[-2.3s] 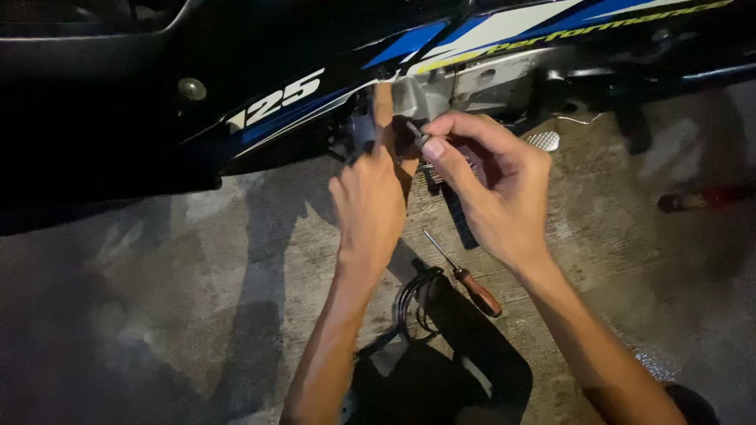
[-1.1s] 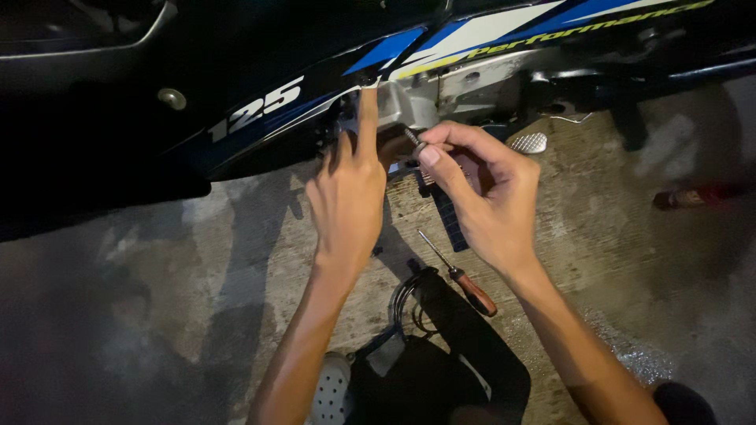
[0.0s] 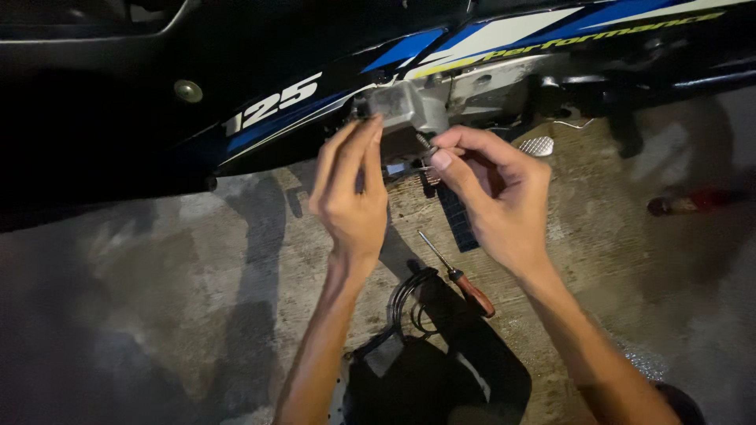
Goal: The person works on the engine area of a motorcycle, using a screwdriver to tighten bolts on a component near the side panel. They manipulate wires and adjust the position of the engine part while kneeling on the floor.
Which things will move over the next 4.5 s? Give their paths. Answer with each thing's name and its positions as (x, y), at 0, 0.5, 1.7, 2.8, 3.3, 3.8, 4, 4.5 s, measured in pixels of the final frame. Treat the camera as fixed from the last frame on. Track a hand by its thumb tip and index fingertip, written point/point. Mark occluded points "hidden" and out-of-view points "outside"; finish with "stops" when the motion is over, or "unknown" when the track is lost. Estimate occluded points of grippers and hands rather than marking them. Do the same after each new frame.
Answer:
small metal bolt: (426, 146) (407, 93) (419, 107) (421, 74) (436, 60) (441, 62) (441, 66) (441, 74)
left hand: (377, 140)/(375, 119) (362, 111)/(366, 89) (383, 120)/(383, 100) (398, 98)/(412, 84) (428, 137)/(398, 89) (412, 159)/(388, 84) (417, 155)/(386, 75) (409, 155)/(391, 72)
right hand: (440, 157)/(436, 136) (424, 96)/(410, 82) (431, 115)/(419, 99) (432, 81)/(424, 73) (450, 76)/(442, 65) (456, 77)/(443, 59) (453, 81)/(444, 63) (450, 86)/(440, 72)

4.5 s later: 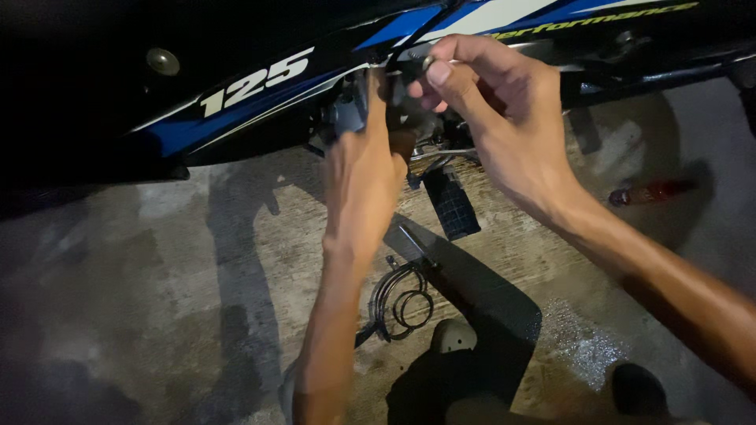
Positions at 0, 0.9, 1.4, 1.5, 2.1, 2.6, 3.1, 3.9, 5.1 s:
small metal bolt: (425, 63) (427, 61) (404, 80) (405, 81) (402, 86) (400, 88) (413, 94) hidden hidden
left hand: (385, 152)/(367, 65) (385, 146)/(359, 73) (403, 140)/(372, 58) (395, 150)/(367, 66) (409, 137)/(382, 72) (383, 125)/(385, 97) (377, 122)/(397, 55) (330, 239)/(328, 239) (383, 317)/(383, 308)
right hand: (435, 74)/(424, 61) (437, 73)/(424, 65) (418, 91)/(405, 80) (417, 89)/(406, 79) (417, 94)/(401, 85) (416, 99)/(400, 88) (427, 98)/(413, 91) (389, 308)/(380, 294) (415, 287)/(406, 270)

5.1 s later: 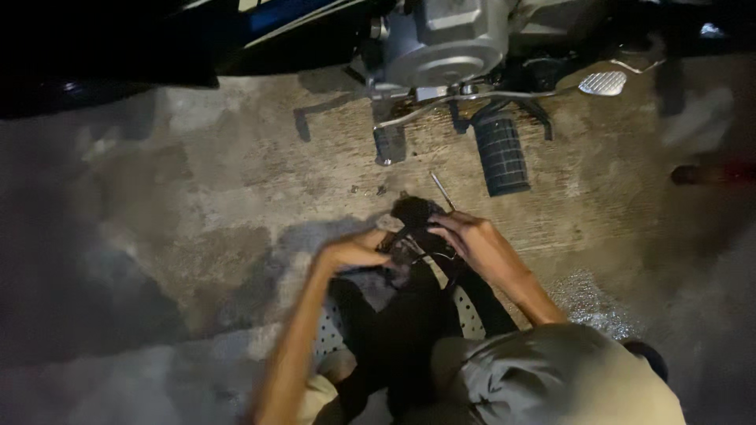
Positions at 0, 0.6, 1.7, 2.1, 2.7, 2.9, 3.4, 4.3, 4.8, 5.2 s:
black wire engine guard: (413, 248) (363, 214) (384, 16) (360, 18) outside outside outside outside outside outside
left hand: (396, 261)/(398, 253) (336, 243)/(333, 218) (370, 82)/(361, 65) (365, 79)/(365, 67) (376, 53)/(366, 51) (382, 53)/(360, 20) (398, 60)/(360, 6) (377, 64)/(357, 31) (372, 43)/(353, 28) (380, 50)/(371, 35)
right hand: (436, 234)/(429, 216) (400, 177)/(391, 171) (485, 71)/(487, 58) (465, 76)/(467, 65) (465, 44)/(466, 28) (464, 45)/(469, 27) (478, 42)/(481, 22) (476, 35)/(491, 21) outside outside

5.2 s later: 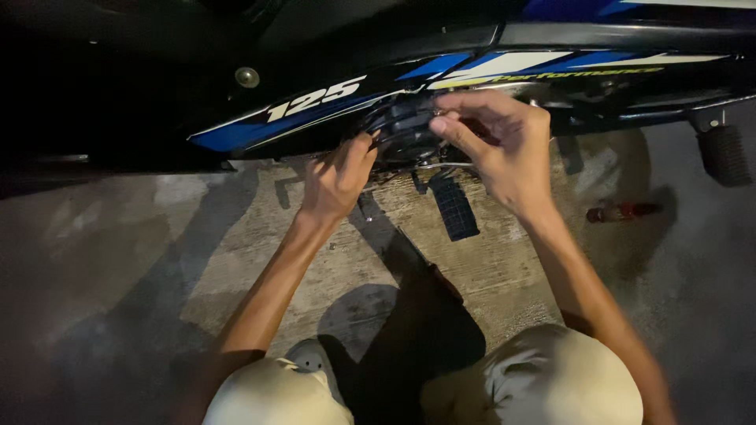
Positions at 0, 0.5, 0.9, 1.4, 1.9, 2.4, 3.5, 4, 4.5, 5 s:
small metal bolt: (437, 111) (428, 92) (416, 92) (419, 87) (418, 85) (422, 88) hidden hidden hidden hidden
right hand: (438, 123)/(441, 101) (430, 108)/(434, 90) (422, 109)/(428, 90) (421, 101)/(429, 83) (420, 100)/(427, 87) (420, 99)/(435, 100) stops

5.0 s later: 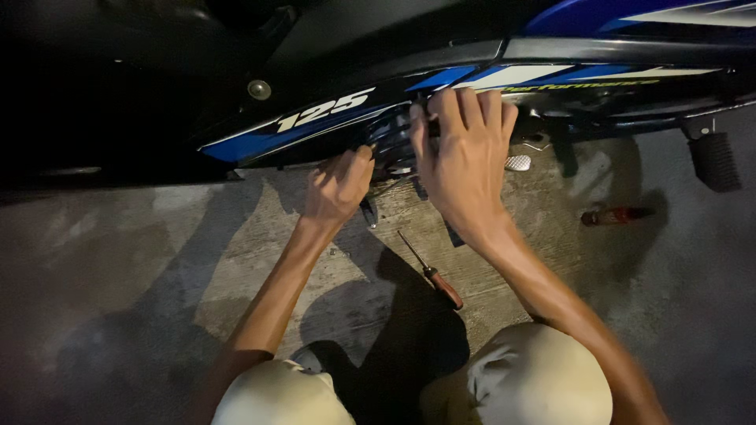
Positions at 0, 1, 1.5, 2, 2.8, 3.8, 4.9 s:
black wire engine guard: (392, 139) (395, 138) (395, 140) (394, 140) (395, 139) (396, 139) (400, 167)
small metal bolt: hidden (422, 95) hidden hidden hidden hidden (432, 114)
right hand: (416, 112)/(434, 112) (414, 105)/(432, 116) (421, 110)/(438, 113) (416, 112)/(437, 109) (418, 112)/(433, 111) (423, 105)/(434, 114) (436, 120)/(439, 121)

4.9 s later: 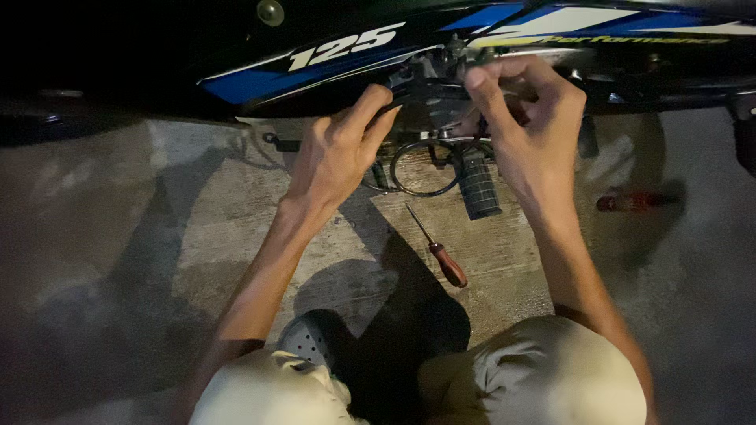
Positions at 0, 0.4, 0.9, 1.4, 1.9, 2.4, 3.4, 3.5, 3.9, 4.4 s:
black wire engine guard: (423, 130) (421, 115) (425, 101) (420, 98) (434, 108) (422, 110) (425, 100) (427, 103) (428, 177) (477, 176)
small metal bolt: (468, 67) (459, 84) (453, 46) (451, 48) hidden hidden (457, 47) (459, 49) hidden hidden
left hand: (390, 114)/(388, 105) (387, 108)/(385, 99) (386, 113)/(394, 103) (382, 113)/(392, 104) (383, 124)/(401, 108) (380, 121)/(406, 103) (393, 123)/(400, 108) (391, 125)/(396, 110) (409, 161)/(400, 159) (452, 109)/(438, 58)
right hand: (473, 73)/(474, 77) (459, 96)/(474, 83) (451, 63)/(466, 71) (454, 64)/(463, 62) (465, 59)/(463, 68) (452, 54)/(457, 70) (452, 56)/(469, 55) (455, 64)/(473, 62) (482, 118)/(480, 126) (556, 107)/(524, 112)

